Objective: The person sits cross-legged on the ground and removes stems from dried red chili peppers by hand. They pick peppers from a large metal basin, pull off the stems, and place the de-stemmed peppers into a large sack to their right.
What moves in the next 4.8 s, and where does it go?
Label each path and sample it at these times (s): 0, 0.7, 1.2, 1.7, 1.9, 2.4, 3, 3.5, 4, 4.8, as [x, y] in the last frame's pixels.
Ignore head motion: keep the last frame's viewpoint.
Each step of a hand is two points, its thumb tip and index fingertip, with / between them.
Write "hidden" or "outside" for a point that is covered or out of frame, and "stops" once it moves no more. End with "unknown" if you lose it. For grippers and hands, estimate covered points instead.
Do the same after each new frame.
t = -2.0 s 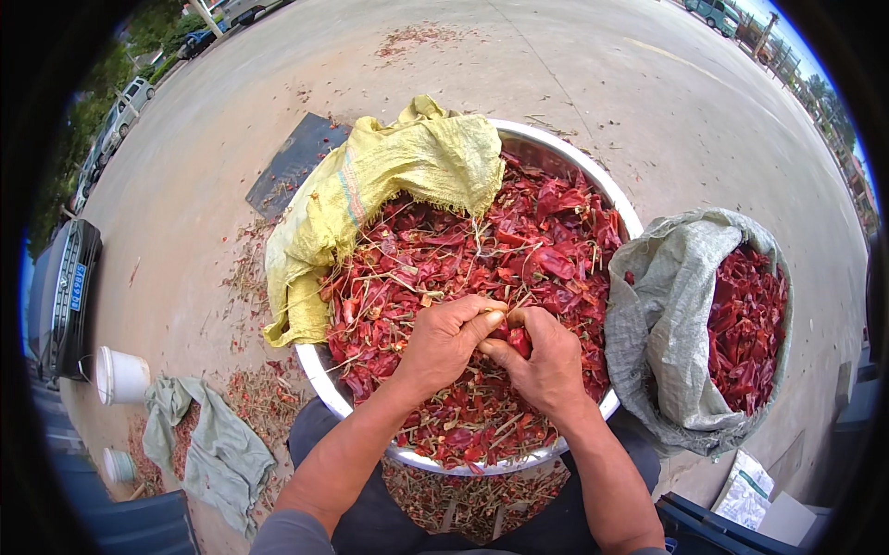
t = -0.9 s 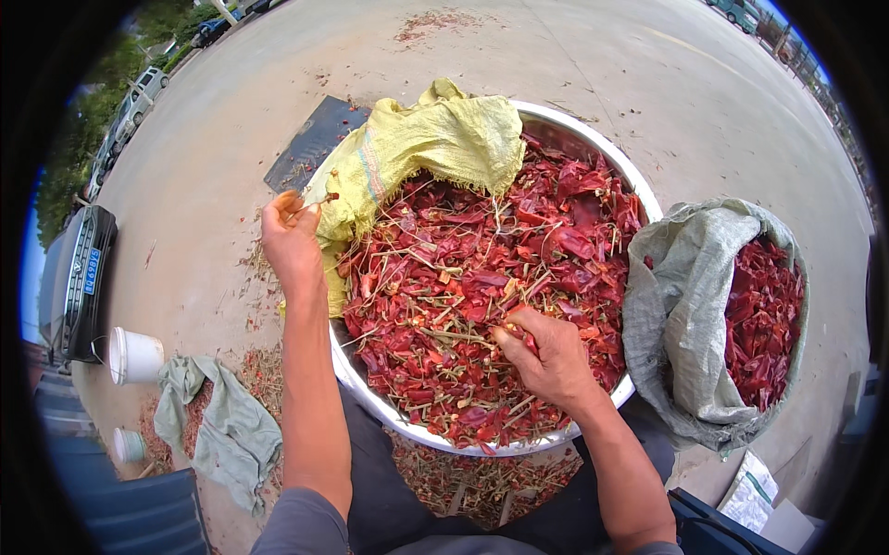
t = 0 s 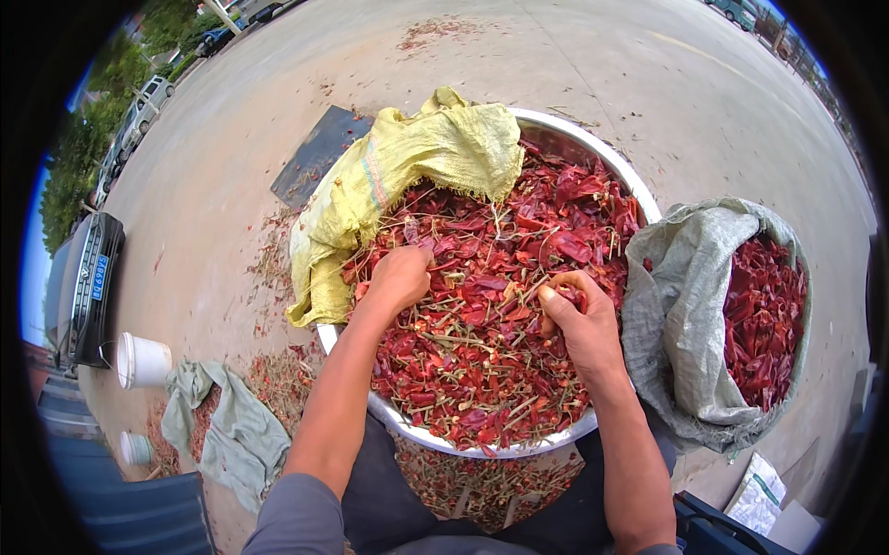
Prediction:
handful of dried red chili peppers: [565, 298] [549, 305] [554, 335] [538, 317] [543, 319] [526, 330] [522, 337] [452, 377] [546, 326] [541, 305]
long dried red chili pepper: [425, 247] [516, 285] [533, 281] [518, 296] [524, 298] [520, 308] [509, 326] hidden hidden hidden
small dried red chili pepper: hidden hidden hidden hidden hidden hidden hidden hidden [429, 257] [513, 297]
left hand: [416, 271]/[423, 261] [509, 295]/[509, 283] [522, 319]/[534, 295] [500, 285]/[512, 264] [509, 295]/[513, 278] [515, 309]/[511, 305] [499, 304]/[500, 310] [313, 207]/[312, 201] [433, 263]/[428, 249] [512, 293]/[523, 270]
right hand: [543, 291]/[547, 293] [520, 303]/[523, 288] [546, 280]/[537, 286] [509, 312]/[524, 283] [514, 312]/[526, 291] [508, 322]/[525, 321] [489, 346]/[519, 347] [470, 390]/[481, 385] [546, 292]/[538, 281] [528, 297]/[534, 277]

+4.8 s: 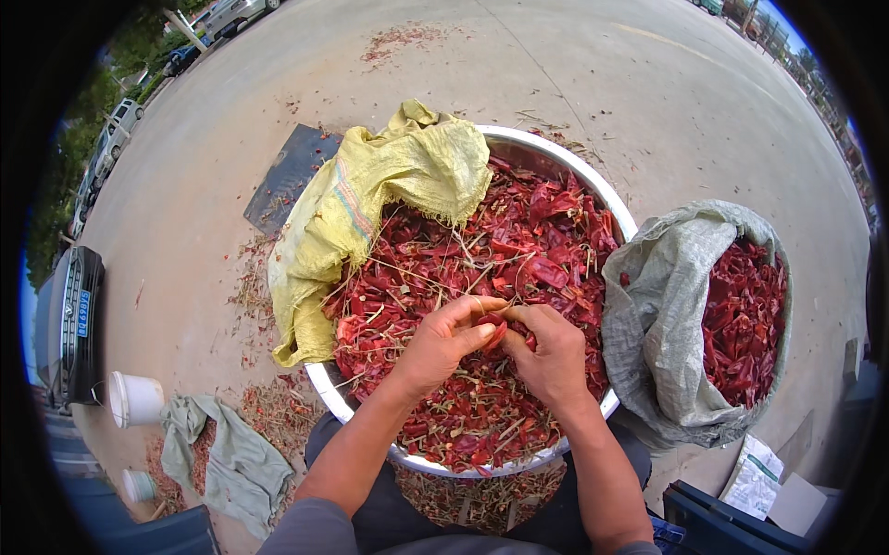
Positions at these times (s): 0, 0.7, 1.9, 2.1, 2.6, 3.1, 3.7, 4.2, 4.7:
handful of dried red chili peppers: [520, 336] [576, 349] [557, 364] [546, 356] [554, 357] [548, 359] [533, 338] stops
dark red chili pepper: hidden hidden hidden hidden [452, 305] [487, 313] [506, 319] [499, 332] [498, 336]
left hand: [491, 327]/[501, 301] [294, 257]/[271, 244] [478, 311]/[490, 331] [459, 303]/[469, 329] [466, 309]/[458, 298] [482, 327]/[480, 317] [493, 324]/[489, 299] [492, 344]/[496, 323] [491, 347]/[488, 337]
right hand: [507, 329]/[511, 309] [585, 288]/[581, 277] [555, 300]/[551, 305] [550, 296]/[546, 302] [553, 295]/[554, 299] [538, 312]/[539, 299] [506, 332]/[520, 318] [506, 339]/[510, 322] [503, 349]/[501, 333]

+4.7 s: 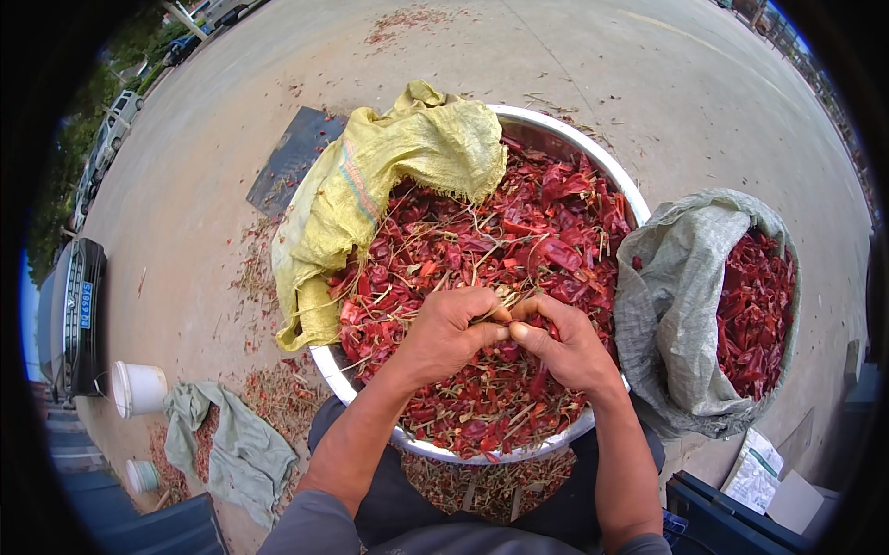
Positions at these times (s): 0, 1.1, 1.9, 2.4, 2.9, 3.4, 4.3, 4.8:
handful of dried red chili peppers: [547, 329] [541, 323] [534, 335] hidden hidden hidden [546, 336] [532, 373]
left hand: [504, 330]/[501, 319] [500, 313]/[503, 306] [504, 308]/[508, 310] [497, 314]/[479, 321] [490, 311]/[490, 303] [506, 339]/[504, 323] [516, 355]/[514, 329] [502, 308]/[491, 302]
right hand: [516, 332]/[514, 316] [511, 325]/[514, 310] [508, 333]/[505, 334] [506, 331]/[518, 328] [504, 336]/[515, 328] [531, 328]/[540, 316] [535, 332]/[545, 301] [520, 340]/[517, 333]

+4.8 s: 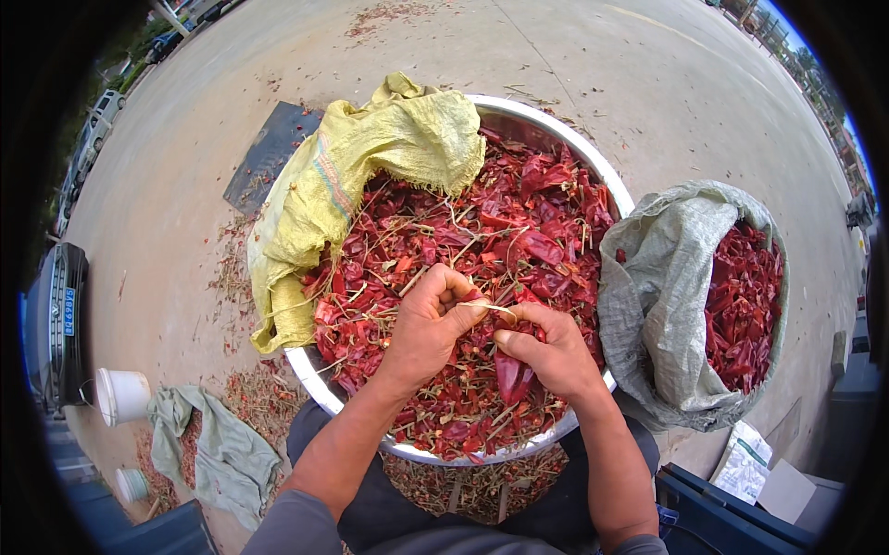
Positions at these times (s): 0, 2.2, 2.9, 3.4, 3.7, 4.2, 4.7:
handful of dried red chili peppers: [514, 372] [533, 363] [538, 369] [530, 335] [525, 331] [511, 368] [505, 375]
left hand: [481, 305]/[470, 299] [223, 300]/[208, 281] [494, 322]/[494, 317] [482, 311]/[487, 299] [483, 315]/[490, 308] [487, 318]/[481, 313] [371, 243]/[381, 246]
right hand: [501, 338]/[497, 330] [520, 320]/[514, 316] [522, 331]/[519, 327] [496, 330]/[507, 305] [498, 328]/[504, 309] [496, 331]/[497, 319] [430, 392]/[435, 380]

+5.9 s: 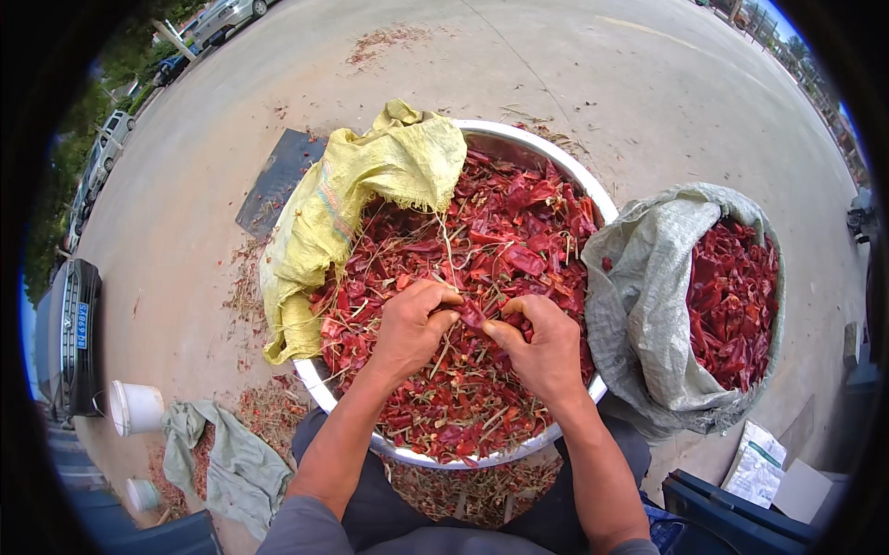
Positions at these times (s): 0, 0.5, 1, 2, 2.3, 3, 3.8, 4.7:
handful of dried red chili peppers: [517, 327] [506, 326] [492, 349] [777, 346] hidden hidden hidden hidden
dried red chili pepper with stem: [471, 315] [487, 314] [483, 334] hidden hidden hidden hidden hidden
bunch of dry chili stems: hidden hidden hidden hidden hidden [402, 268] [393, 277] [427, 290]
left hand: [450, 313]/[454, 296] [457, 308]/[455, 284] [479, 327]/[473, 321] [369, 265]/[361, 247] [423, 305]/[419, 292] [405, 268]/[403, 263] [392, 296]/[389, 280] [434, 297]/[435, 286]
right hand: [487, 327]/[508, 314] [483, 333]/[493, 324] [471, 345]/[479, 335] [744, 317]/[777, 307] [670, 291]/[705, 263] [502, 299]/[517, 304] [470, 336]/[468, 330] [473, 305]/[468, 301]

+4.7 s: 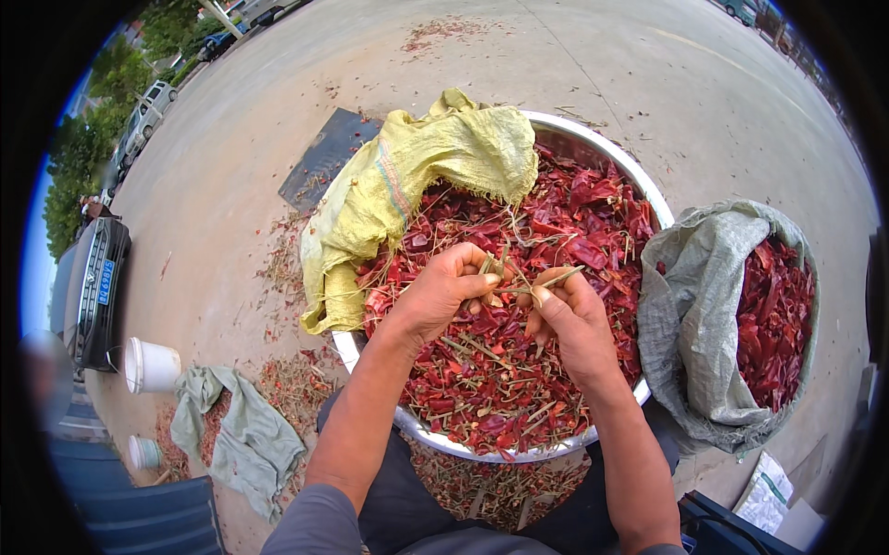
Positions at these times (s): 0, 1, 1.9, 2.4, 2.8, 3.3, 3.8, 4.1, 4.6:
dark dried chili piece: hidden hidden [543, 286] [586, 257] [510, 292] [521, 297] [537, 279] [565, 252] hidden
left hand: [498, 278]/[499, 268] [467, 262]/[456, 248] [534, 312]/[532, 309] [484, 334]/[480, 304] [502, 311]/[512, 285] [513, 293]/[517, 285] [365, 207]/[361, 214] [488, 307]/[475, 298] [491, 317]/[491, 303]
right hand: [541, 289]/[535, 286] [523, 339]/[524, 336] [537, 286]/[541, 282] [588, 257]/[572, 278] [519, 301]/[527, 275] [504, 309]/[526, 293] [531, 286]/[518, 307] [567, 256]/[550, 248] [564, 279]/[565, 302]

